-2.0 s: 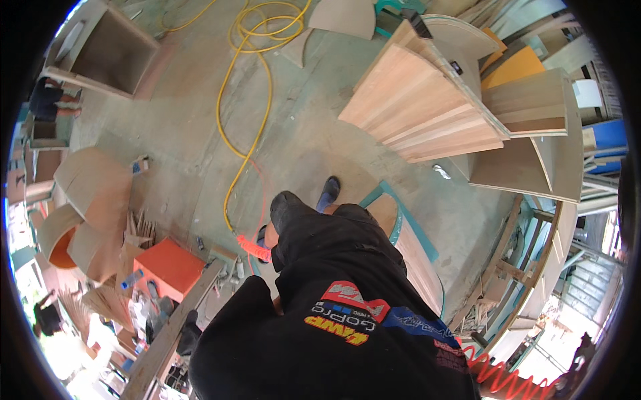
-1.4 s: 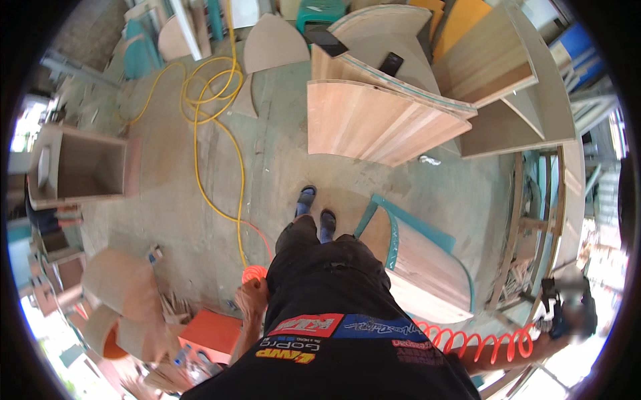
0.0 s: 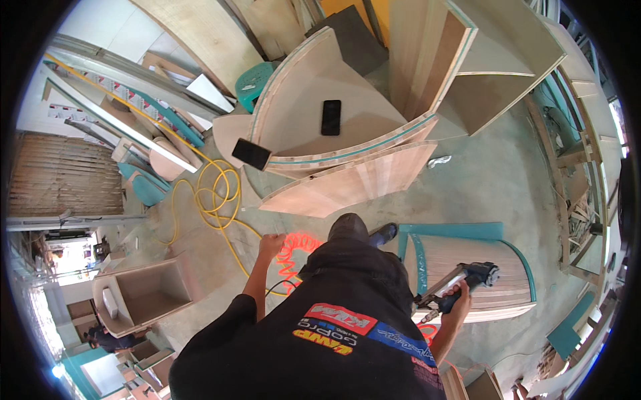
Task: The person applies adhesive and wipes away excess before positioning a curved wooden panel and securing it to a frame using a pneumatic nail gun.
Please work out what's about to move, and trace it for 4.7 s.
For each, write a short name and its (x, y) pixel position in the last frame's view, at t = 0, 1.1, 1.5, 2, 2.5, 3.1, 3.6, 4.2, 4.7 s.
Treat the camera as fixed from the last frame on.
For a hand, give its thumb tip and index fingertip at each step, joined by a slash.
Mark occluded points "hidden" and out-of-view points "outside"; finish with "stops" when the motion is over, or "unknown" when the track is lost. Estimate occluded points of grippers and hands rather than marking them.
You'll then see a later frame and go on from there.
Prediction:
blue pneumatic nail gun: (463, 283) (429, 329) (387, 322) (379, 285) (405, 246) (426, 201) (442, 187) (425, 185) (431, 167)
orange coiled air hose: (296, 255) (368, 334) (365, 312) (362, 288) (359, 266) (381, 245) (383, 230) (378, 235) (380, 236)
left hand: (281, 235)/(279, 245) (346, 203)/(347, 201) (406, 189)/(404, 190) (438, 188)/(432, 191) (499, 179)/(496, 175) (517, 207)/(514, 201) (512, 200)/(511, 200) (510, 177)/(516, 199) (512, 177)/(517, 199)
right hand: (464, 282)/(461, 285) (431, 330)/(426, 331) (390, 317)/(384, 315) (367, 276)/(363, 275) (396, 237)/(393, 237) (421, 197)/(419, 199) (439, 189)/(436, 189) (426, 184)/(422, 185) (427, 165)/(426, 166)

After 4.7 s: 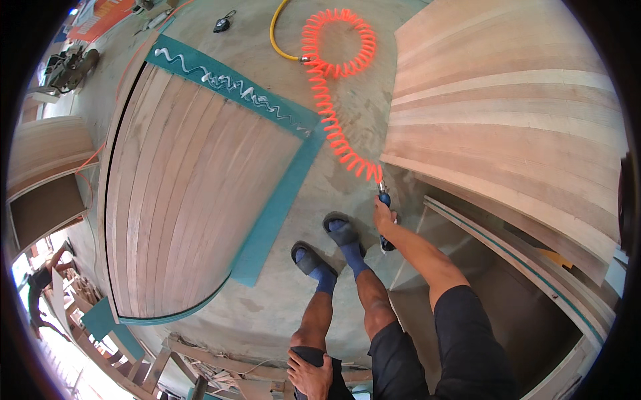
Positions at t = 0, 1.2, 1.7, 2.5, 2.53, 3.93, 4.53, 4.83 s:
blue pneumatic nail gun: (386, 220) (342, 228) (372, 212) (387, 200) (386, 201) hidden hidden hidden
orange coiled air hose: (333, 85) (356, 110) (362, 116) (369, 97) (369, 100) (343, 64) stops
slatted wooden panel: (506, 105) (506, 105) (506, 105) (506, 105) (506, 105) (421, 44) (440, 107) (453, 112)
left hand: (327, 358)/(287, 353) (310, 358)/(275, 348) (308, 358)/(272, 352) (302, 346)/(267, 339) (303, 346)/(268, 338) (564, 92)/(509, 41) (471, 158)/(449, 189) (463, 201)/(457, 222)
right hand: (394, 215)/(390, 213) (348, 243)/(343, 227) (377, 229)/(374, 214) (381, 208)/(383, 199) (378, 214)/(380, 203) (528, 183)/(526, 178) unknown

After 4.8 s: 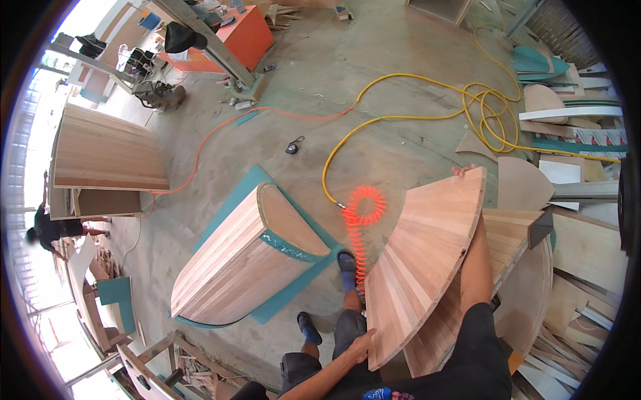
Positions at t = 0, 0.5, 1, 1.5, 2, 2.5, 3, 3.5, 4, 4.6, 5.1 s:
slatted wooden panel: (423, 260) (414, 267) (417, 282) (368, 334) (366, 339) (364, 328) (348, 317) (280, 326) (243, 302) (247, 294) (249, 305)
left hand: (373, 329)/(374, 335) (365, 327)/(362, 338) (323, 343)/(326, 346) (278, 369)/(283, 365) (282, 359)/(287, 357) (285, 337)/(291, 334) (282, 328)/(289, 323) (241, 340)/(251, 330) (233, 344)/(230, 342) (222, 333)/(222, 330) (200, 344)/(198, 339)
right hand: (475, 174)/(469, 164) (454, 164)/(446, 169) (495, 209)/(476, 234) outside outside outside (279, 399)/(286, 388) (225, 375)/(228, 366) (198, 355)/(205, 346) (196, 346)/(203, 338) (207, 351)/(205, 343)

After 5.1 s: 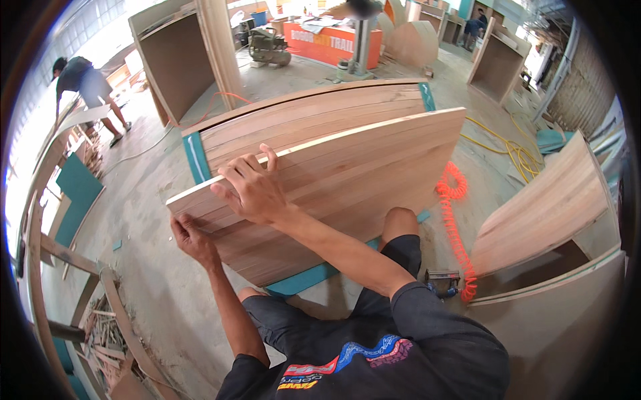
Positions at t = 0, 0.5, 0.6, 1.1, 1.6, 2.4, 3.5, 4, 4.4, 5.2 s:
slatted wooden panel: (325, 200) (349, 183) (350, 182) (360, 165) (346, 153) (342, 142) (349, 138) (348, 140) (343, 132) (318, 145)
left hand: (181, 216)/(182, 210) (169, 224)/(168, 217) (163, 225)/(158, 220) (154, 207)/(148, 203) (156, 173)/(150, 173) (162, 168)/(158, 171) (148, 182)/(146, 186) (146, 194)/(144, 196) (158, 199)/(148, 188) (170, 165)/(170, 167)
right hand: (218, 189)/(228, 176) (458, 129)/(457, 127) (453, 127)/(448, 126) (443, 119)/(439, 118) (429, 104)/(427, 109) (431, 102)/(430, 102) (431, 103)/(430, 103) (434, 105)/(433, 105) (435, 105)/(434, 109) (449, 106)/(448, 111)

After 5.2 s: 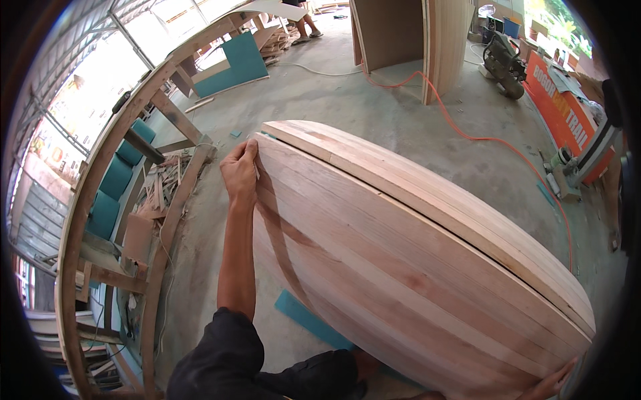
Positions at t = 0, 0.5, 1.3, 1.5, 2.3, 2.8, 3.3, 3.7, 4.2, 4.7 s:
slatted wooden panel: (396, 280) (397, 279) (398, 270) (391, 271) (459, 302) (463, 293) (472, 303) (471, 307) stops
left hand: (252, 141)/(256, 139) (253, 138)/(257, 139) (254, 132)/(254, 134) (250, 130)/(251, 134) (239, 119)/(238, 122) stops
right hand: (574, 363)/(570, 361) (576, 361)/(569, 361) (573, 365)/(572, 362) (573, 366)/(575, 362) (590, 325)/(575, 345) (589, 325)/(574, 342) unknown

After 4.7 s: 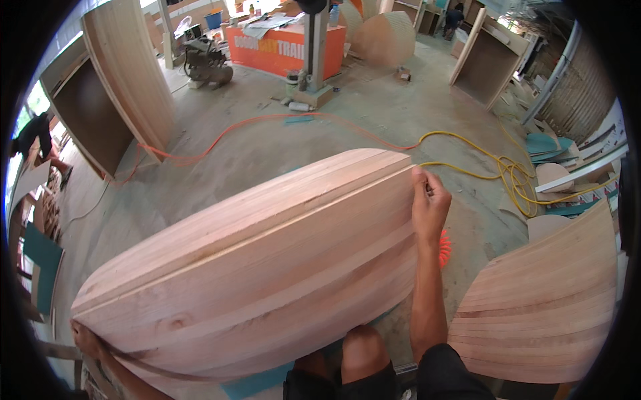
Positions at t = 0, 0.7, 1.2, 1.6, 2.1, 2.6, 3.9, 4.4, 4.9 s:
blue pneumatic nail gun: (406, 378) (403, 377) (400, 380) (402, 378) (405, 370) (402, 365) (479, 251) (461, 183) (467, 179)
orange coiled air hose: (444, 249) (444, 249) (444, 249) (444, 249) (444, 249) (444, 249) (424, 292) (428, 284) (430, 279)
slatted wooden panel: (265, 290) (266, 266) (266, 259) (263, 268) (256, 256) (243, 261) (259, 280) stops
left hand: (70, 316)/(72, 319) (63, 307)/(66, 313) (62, 306)/(66, 312) (64, 312)/(66, 316) (62, 309)/(56, 307) (56, 319)/(55, 321) (69, 327)/(71, 329) stops
right hand: (419, 169)/(416, 171) (385, 369)/(388, 372) (382, 389)/(375, 393) (397, 385)/(386, 391) (397, 373)/(385, 379) (402, 375)/(406, 364) (467, 241)/(470, 246) (449, 185)/(452, 192) (445, 189)/(447, 182)

